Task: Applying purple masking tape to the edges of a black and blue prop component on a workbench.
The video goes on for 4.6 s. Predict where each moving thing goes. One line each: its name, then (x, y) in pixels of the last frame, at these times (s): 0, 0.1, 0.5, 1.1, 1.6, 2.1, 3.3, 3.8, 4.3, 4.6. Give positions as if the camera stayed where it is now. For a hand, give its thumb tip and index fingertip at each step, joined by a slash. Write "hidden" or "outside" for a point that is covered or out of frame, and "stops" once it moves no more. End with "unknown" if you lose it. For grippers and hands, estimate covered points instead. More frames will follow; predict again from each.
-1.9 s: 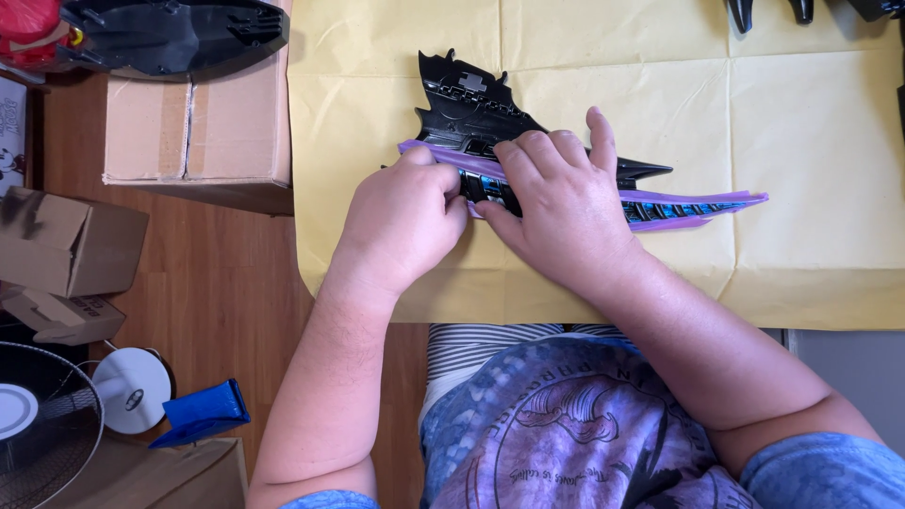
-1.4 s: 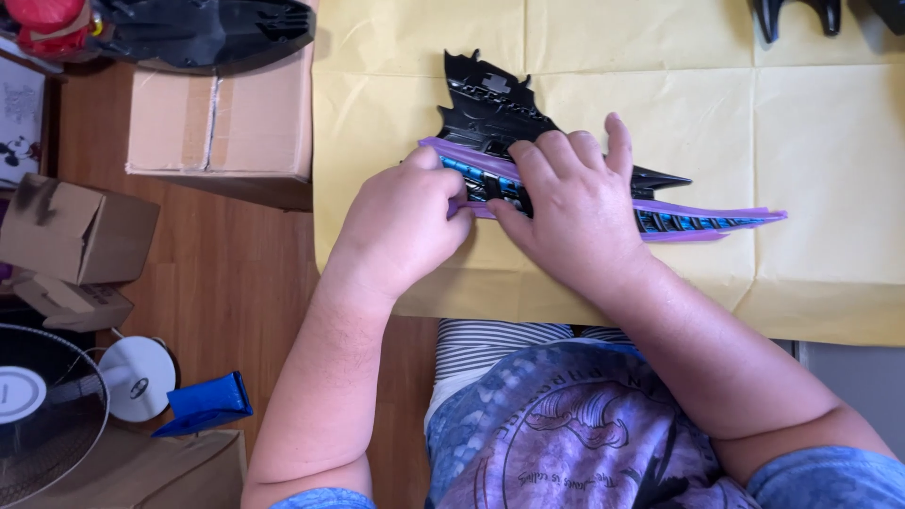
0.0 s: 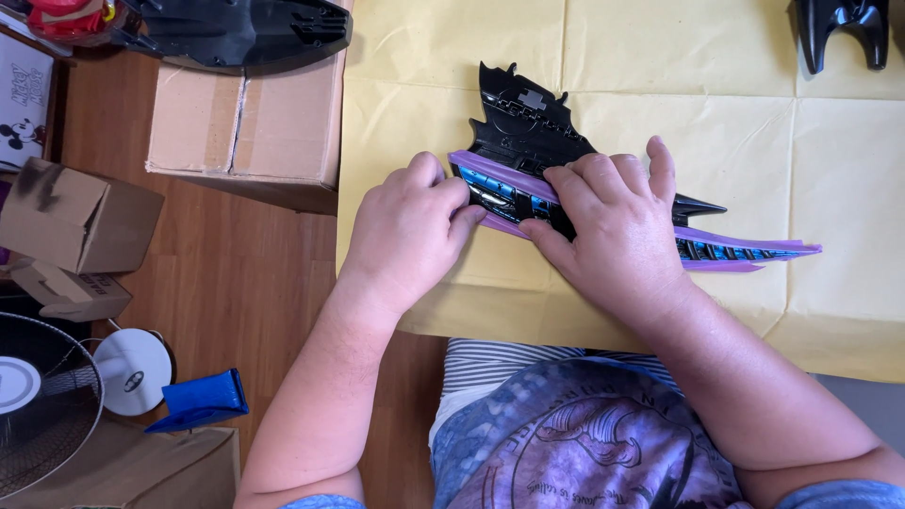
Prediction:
black and blue wing-shaped prop with purple taped edges: (583, 191) (583, 191) (582, 193) (583, 194) (586, 194) (584, 196) (592, 192) (596, 194) (594, 198) (602, 194)
left hand: (480, 209)/(449, 214) (479, 207)/(450, 214) (483, 208)/(453, 213) (480, 211)/(451, 221) (474, 214)/(450, 231) (493, 238)/(465, 185) (428, 217)/(451, 205) (459, 239)/(458, 246) (464, 213)/(468, 205) (436, 150)/(422, 125)
right hand: (522, 223)/(551, 174) (523, 223)/(549, 174) (511, 223)/(551, 176) (527, 217)/(553, 179) (529, 227)/(553, 172) (526, 230)/(553, 174) (594, 210)/(587, 176) (588, 280)/(572, 258) (667, 286)/(689, 224) (735, 257)/(756, 206)

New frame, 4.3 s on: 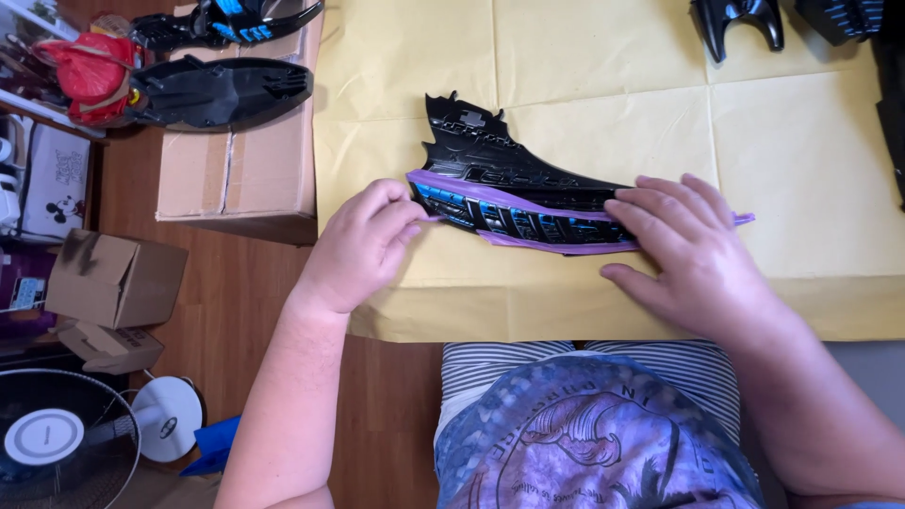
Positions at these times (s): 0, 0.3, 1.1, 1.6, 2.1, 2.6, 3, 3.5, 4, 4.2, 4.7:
black and blue wing-shaped prop with purple taped edges: (526, 195) (533, 191) (573, 191) (601, 226) (636, 272) (596, 221) (575, 216) (584, 219) (592, 221) (599, 222) (608, 260)
left hand: (416, 223)/(420, 215) (386, 172)/(371, 153) (599, 177)/(596, 153) (642, 202)/(625, 200) (695, 242)/(680, 219) (607, 185)/(580, 143) (582, 180)/(558, 147) (592, 207)/(559, 164) (601, 227)/(568, 181) (600, 229)/(569, 184) (605, 253)/(592, 210)
right hand: (603, 266)/(610, 207) (660, 231)/(666, 183) (670, 286)/(677, 271) (618, 350)/(601, 325) (649, 306)/(639, 291) (615, 269)/(621, 231) (592, 279)/(597, 241) (659, 206)/(636, 204) (677, 176)/(665, 188) (732, 163)/(686, 184) (734, 157)/(705, 182)

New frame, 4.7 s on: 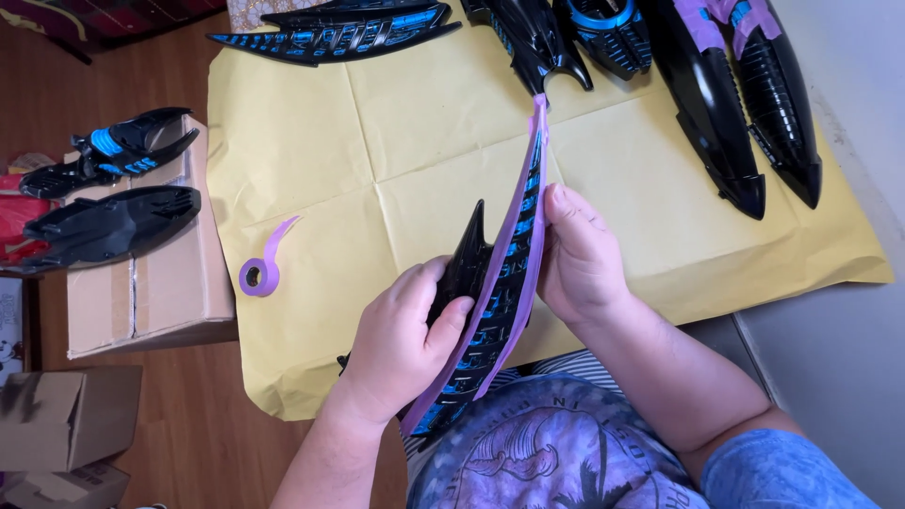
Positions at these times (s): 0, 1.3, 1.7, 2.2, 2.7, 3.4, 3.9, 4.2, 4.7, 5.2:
black and blue wing-shaped prop with purple taped edges: (481, 300) (475, 315) (471, 314) (443, 283) (429, 234) (430, 210) (430, 210) (430, 210) (432, 210) (426, 229)
roll of purple masking tape: (257, 277) (257, 277) (257, 277) (257, 277) (257, 277) (260, 276) (262, 275) (354, 291) (503, 301) (636, 239)
left hand: (470, 296)/(457, 260) (462, 316)/(449, 280) (458, 315)/(443, 280) (437, 267)/(419, 240) (381, 193)/(370, 190) (311, 259)/(307, 235) (274, 270)/(252, 272) (371, 297)/(356, 290) (478, 317)/(441, 286) (378, 331)/(376, 288)
right hand: (558, 191)/(542, 216) (543, 195)/(536, 204) (544, 219)/(537, 237) (559, 193)/(534, 184) (507, 308)/(518, 218) (521, 257)/(529, 202) (529, 236)/(522, 210) (488, 271)/(477, 225) (520, 288)/(524, 280) (665, 207)/(679, 207)

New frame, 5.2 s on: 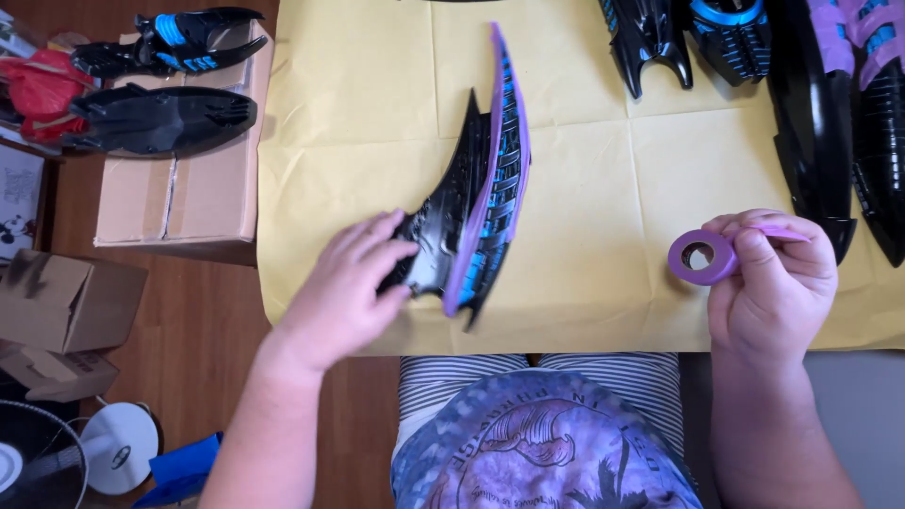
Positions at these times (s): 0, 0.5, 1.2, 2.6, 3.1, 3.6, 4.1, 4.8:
black and blue wing-shaped prop with purple taped edges: (474, 198) (457, 174) stops
roll of purple masking tape: (701, 257) (545, 299) (386, 300) (378, 283) hidden hidden hidden hidden
left hand: (409, 291)/(415, 247) (545, 346)/(536, 300) (418, 287)/(392, 316) (405, 275)/(392, 290) (404, 266)/(389, 283) (403, 263)/(394, 277) stops
right hand: (742, 230)/(759, 234) (581, 275)/(593, 278) (525, 241)/(533, 240) (487, 223)/(492, 225) (486, 222)/(493, 225) (477, 215)/(486, 218) stops

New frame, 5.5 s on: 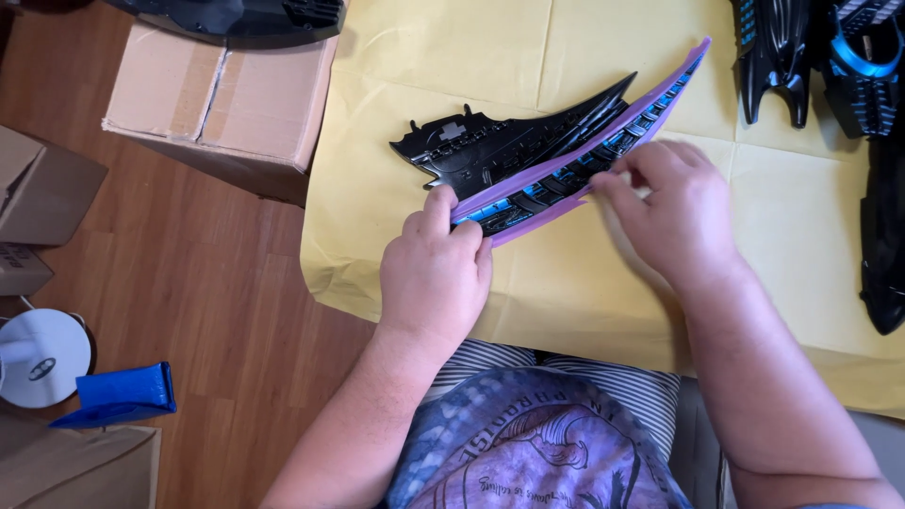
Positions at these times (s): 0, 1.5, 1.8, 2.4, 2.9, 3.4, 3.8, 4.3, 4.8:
black and blue wing-shaped prop with purple taped edges: (544, 156) (544, 159) (545, 160) (547, 158) (545, 157) (536, 165) (531, 166) (551, 177) (575, 175)
left hand: (483, 242)/(470, 243) (480, 246)/(465, 244) (480, 242)/(467, 243) (472, 250)/(467, 258) (476, 271)/(463, 276) (447, 254)/(443, 261) (442, 268)/(437, 267) (451, 262)/(434, 273) (439, 245)/(424, 262)
right hand: (598, 175)/(621, 171) (511, 226)/(517, 186) (495, 231)/(508, 186) (472, 239)/(475, 193) (486, 225)/(481, 189) (651, 157)/(614, 113) (641, 129)/(606, 102) (671, 160)/(628, 119) (731, 171)/(683, 122)

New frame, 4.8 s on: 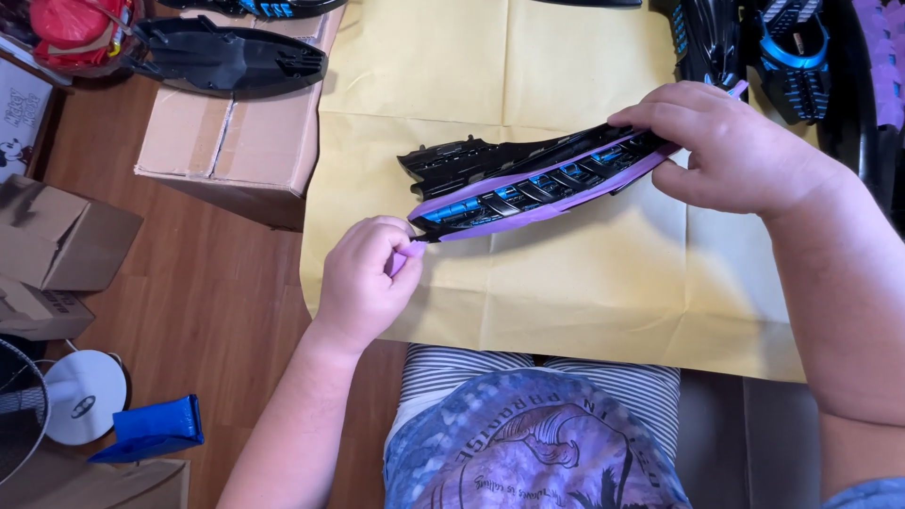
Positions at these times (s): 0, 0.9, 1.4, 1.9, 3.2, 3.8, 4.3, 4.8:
black and blue wing-shaped prop with purple taped edges: (534, 177) (538, 192) (535, 196) (557, 209) (565, 201) stops
roll of purple masking tape: (400, 259) (425, 259) (432, 268) (433, 296) (507, 360) (469, 321) (445, 270) (460, 283)
left hand: (414, 245)/(400, 260) (436, 249)/(425, 259) (444, 255)/(429, 265) (451, 292)/(434, 300) (517, 352)/(509, 339) (496, 316)/(483, 311) (452, 292)/(445, 294) (476, 285)/(458, 288)
right hand: (667, 158)/(616, 120) (498, 247)/(512, 184) (521, 232)/(509, 197) (594, 243)/(589, 206) (521, 348)/(530, 351) (541, 308)/(547, 311) (579, 281)/(574, 276) (531, 290)/(521, 277)

